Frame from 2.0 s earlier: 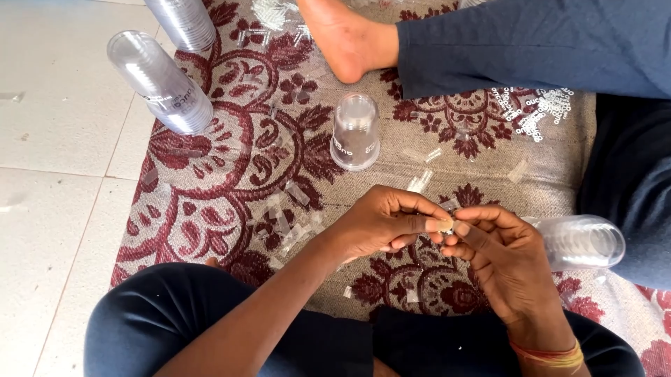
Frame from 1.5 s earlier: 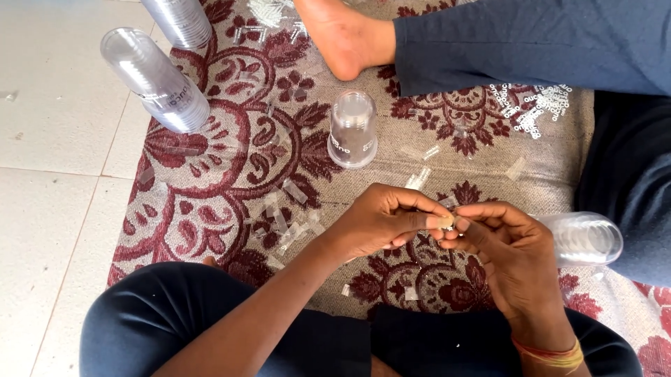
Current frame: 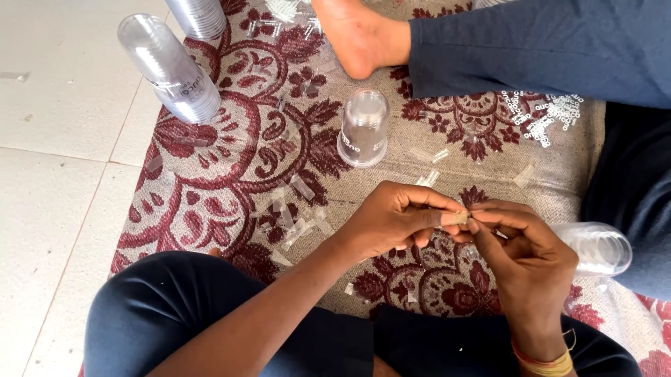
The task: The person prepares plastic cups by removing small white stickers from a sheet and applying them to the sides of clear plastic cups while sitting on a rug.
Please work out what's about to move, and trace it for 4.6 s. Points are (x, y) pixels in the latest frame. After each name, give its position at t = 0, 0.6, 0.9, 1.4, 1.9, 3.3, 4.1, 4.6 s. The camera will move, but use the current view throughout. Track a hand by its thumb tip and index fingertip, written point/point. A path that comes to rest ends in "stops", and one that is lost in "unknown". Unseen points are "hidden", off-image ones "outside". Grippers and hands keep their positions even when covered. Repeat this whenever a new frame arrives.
left hand: (449, 218)/(461, 211) (450, 218)/(463, 212) (452, 220)/(464, 212) (450, 220)/(463, 216) (458, 239)/(475, 223) (450, 233)/(460, 229) (445, 227)/(459, 226) (447, 226)/(460, 227)

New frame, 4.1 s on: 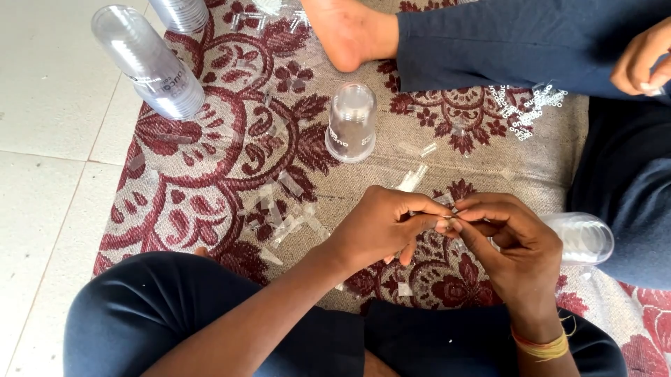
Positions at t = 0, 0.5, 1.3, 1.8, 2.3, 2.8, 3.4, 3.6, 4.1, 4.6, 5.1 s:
small white lettered sticker with clear backing: (449, 217) (451, 215) (452, 216) (454, 221) (450, 235) (443, 244) (445, 238) (446, 234) (449, 233) (452, 233) (447, 223)
left hand: (436, 221)/(450, 220) (438, 221)/(452, 221) (443, 221)/(452, 225) (445, 231)/(454, 224) (447, 244)/(464, 221) (440, 252)/(450, 243) (440, 243)/(455, 221) (448, 244)/(462, 218) (447, 243)/(456, 227) (447, 243)/(454, 233) (437, 232)/(439, 226)
right hand: (458, 225)/(464, 212) (459, 225)/(468, 213) (459, 224)/(465, 212) (459, 226)/(463, 215) (454, 243)/(466, 232) (452, 252)/(455, 242) (455, 244)/(456, 233) (457, 242)/(459, 229) (463, 239)/(464, 224) (481, 221)/(471, 206) (459, 228)/(456, 211)

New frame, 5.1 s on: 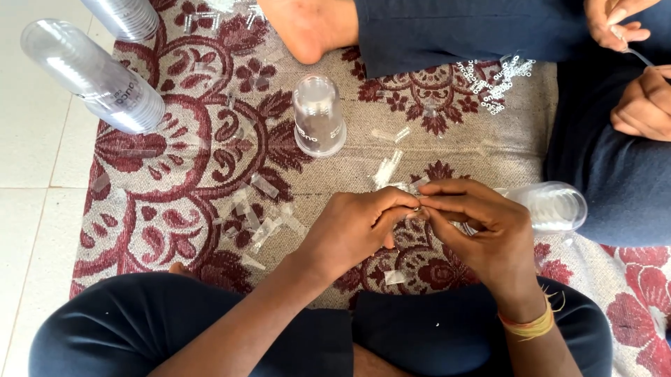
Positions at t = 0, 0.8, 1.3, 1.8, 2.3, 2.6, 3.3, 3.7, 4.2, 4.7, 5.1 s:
small white lettered sticker with clear backing: (418, 208) (419, 211) (419, 210) (412, 205) (423, 209) (427, 211) (429, 208) (428, 215) stops
left hand: (411, 219)/(413, 212) (414, 221)/(417, 217) (419, 221)/(421, 212) (411, 215)/(420, 205) (413, 205)/(418, 208) (413, 208)/(418, 209) (416, 216)/(417, 204) (418, 220)/(429, 208) (417, 221)/(420, 222) (414, 217)/(415, 213) (412, 210)/(406, 204)
right hand: (430, 212)/(425, 195) (430, 212)/(427, 200) (431, 214)/(430, 200) (436, 208)/(433, 197) (436, 211)/(433, 203) (441, 214)/(437, 201) (441, 216)/(440, 206) stops

